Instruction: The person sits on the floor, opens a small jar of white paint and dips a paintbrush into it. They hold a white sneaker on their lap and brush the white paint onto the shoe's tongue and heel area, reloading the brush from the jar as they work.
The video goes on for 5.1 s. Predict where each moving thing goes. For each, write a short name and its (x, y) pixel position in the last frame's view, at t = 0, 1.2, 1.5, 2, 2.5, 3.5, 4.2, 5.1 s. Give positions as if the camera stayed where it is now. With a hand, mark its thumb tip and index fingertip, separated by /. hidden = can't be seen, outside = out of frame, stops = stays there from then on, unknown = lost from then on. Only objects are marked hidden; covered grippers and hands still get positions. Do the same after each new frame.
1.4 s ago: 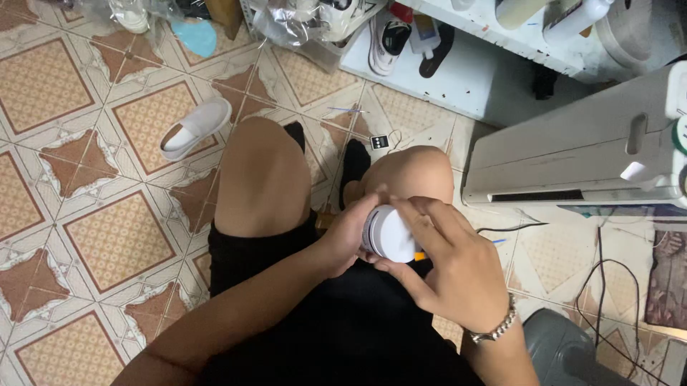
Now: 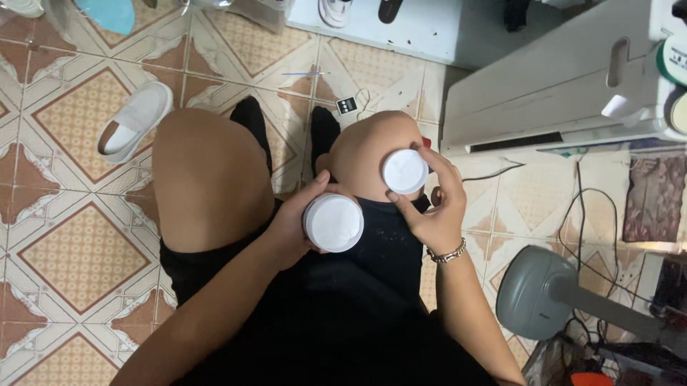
small white paint jar: (332, 222) (333, 207) (336, 199) (335, 198) (336, 200) stops
blue-handled paintbrush: hidden (477, 229) (463, 237) (427, 219) (421, 222) (408, 210) (474, 212) (465, 212)
left hand: (323, 172)/(356, 213) (315, 169)/(347, 188) (312, 168)/(345, 160) (312, 170)/(344, 159) (313, 170)/(345, 161) (315, 174)/(348, 166) (313, 179)/(344, 171) (313, 177)/(346, 173)
right hand: (392, 193)/(422, 150) (472, 236)/(483, 208) (463, 237)/(452, 220) (419, 217)/(425, 210) (406, 218)/(414, 213) (412, 206)/(405, 199) (469, 203)/(478, 204) (456, 204)/(465, 201)

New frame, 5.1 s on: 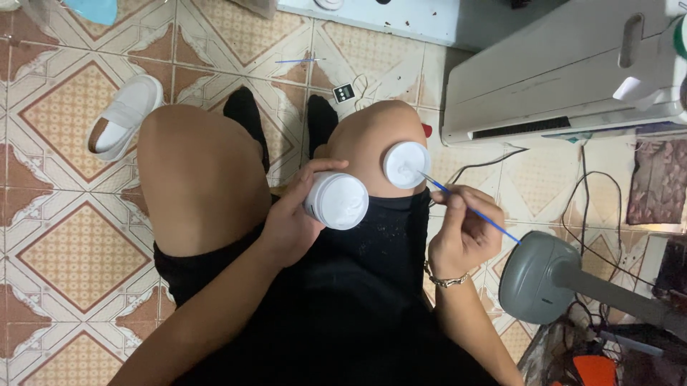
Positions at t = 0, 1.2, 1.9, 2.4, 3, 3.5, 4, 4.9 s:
small white paint jar: (336, 199) outside outside outside stops
round white jar lid: (407, 165) (407, 165) (407, 165) (407, 165) (407, 165) (397, 170) (396, 172) (393, 191)
blue-handled paintbrush: (467, 206) (479, 176) (466, 214) (483, 175) (467, 184) (451, 209) (450, 217) (406, 173)
left hand: (307, 172)/(341, 166) (315, 17)/outside outside outside (378, 207)/(377, 130) (392, 194)/(396, 142) (392, 196)/(400, 143) (391, 161)/(423, 148)
right hand: (457, 197)/(466, 195) (492, 176)/(487, 167) (475, 214)/(474, 206) (492, 179)/(488, 171) (470, 185)/(472, 181) (437, 201)/(448, 204) (434, 206)/(443, 210) (396, 180)/(410, 179)

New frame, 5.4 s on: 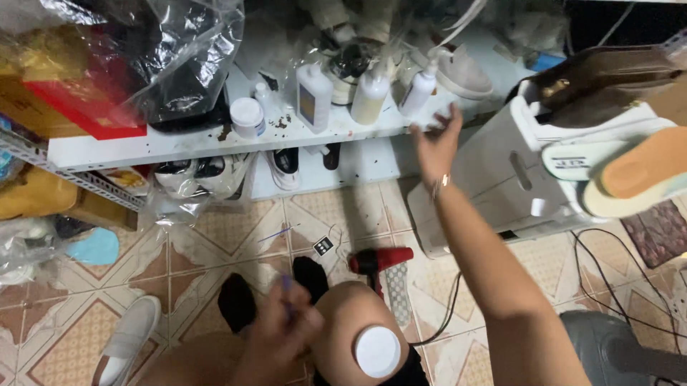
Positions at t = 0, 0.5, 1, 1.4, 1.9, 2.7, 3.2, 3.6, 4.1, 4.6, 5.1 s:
round white jar lid: (378, 352) (379, 351) (376, 343) (369, 328) (367, 329) (373, 324) (379, 334) (371, 321) (370, 333) (361, 348) (355, 342)
blue-handled paintbrush: (287, 292) (354, 327) (350, 313) (341, 306) (335, 305) (344, 305) (354, 318) (345, 293) (364, 287) (469, 341) (436, 337)
white spray bottle with purple label: (420, 89) (415, 96) (458, 330) outside outside (431, 128) (406, 98) (397, 94) (397, 94) hidden hidden
left hand: (313, 314)/(305, 300) outside/(371, 355) (383, 372)/(370, 302) (376, 342)/(348, 298) (377, 348)/(340, 298) (380, 354)/(356, 300) (380, 337)/(347, 283) (381, 350)/(353, 281) (375, 354)/(345, 294) (371, 367)/(352, 300) (371, 354)/(345, 309)
right hand: (412, 127)/(454, 102) (419, 86)/(473, 74) (493, 280)/(505, 248) (447, 382)/(430, 338) (402, 377)/(393, 353) (446, 98)/(481, 89) (411, 74)/(445, 64) (390, 203)/(385, 186) (371, 284)/(372, 284) (464, 328)/(457, 304) (413, 332)/(425, 328)

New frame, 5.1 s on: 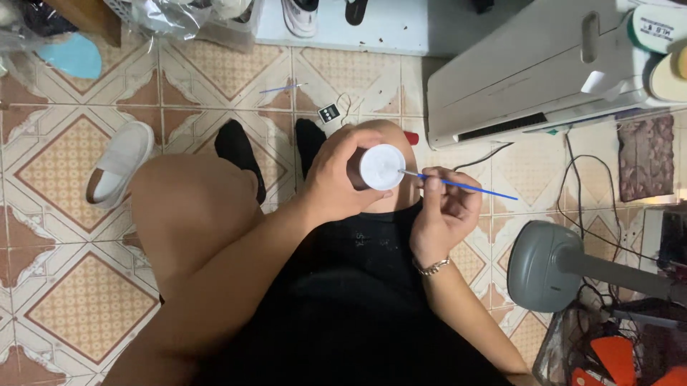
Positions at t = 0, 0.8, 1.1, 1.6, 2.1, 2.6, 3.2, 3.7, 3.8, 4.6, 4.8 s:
blue-handled paintbrush: (456, 184) (447, 199) stops
right hand: (434, 178)/(447, 175) (421, 187)/(436, 189) (419, 188)/(435, 191) (420, 192)/(434, 195) (416, 189)/(431, 192) (418, 192)/(432, 194) (418, 190)/(432, 192) (420, 188)/(435, 191) (423, 191)/(438, 194) (417, 188)/(431, 189) (418, 188)/(432, 189)

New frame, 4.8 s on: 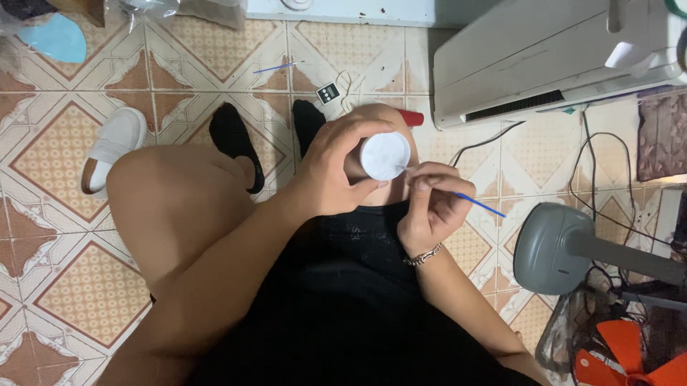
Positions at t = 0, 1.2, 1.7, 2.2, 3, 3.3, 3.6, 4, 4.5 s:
blue-handled paintbrush: (449, 191) (443, 192) (439, 194) (441, 186) (463, 183) (458, 192) (453, 196) (452, 196) (449, 189)
right hand: (421, 179)/(435, 181) (414, 180)/(428, 181) (411, 181)/(424, 182) (412, 173)/(429, 176) (439, 172)/(453, 171) (436, 177)/(445, 173) (427, 180)/(438, 177) (425, 179)/(433, 175) (424, 176)/(430, 172)

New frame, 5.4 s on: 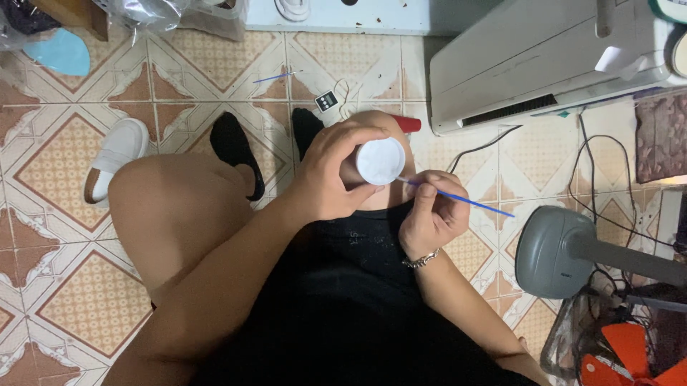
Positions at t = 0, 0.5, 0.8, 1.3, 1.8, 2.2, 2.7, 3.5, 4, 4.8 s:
blue-handled paintbrush: (451, 195) (448, 194) (449, 196) (442, 189) (439, 192) (436, 198) (435, 195) (436, 186) (438, 190) (445, 185)
right hand: (425, 183)/(431, 178) (426, 181)/(433, 177) (425, 181)/(430, 177) (416, 180)/(419, 177) (413, 182)/(418, 178) (414, 184)/(420, 179) (412, 181)/(416, 177) (411, 176)/(419, 164) (417, 180)/(426, 171) (428, 177)/(436, 170)

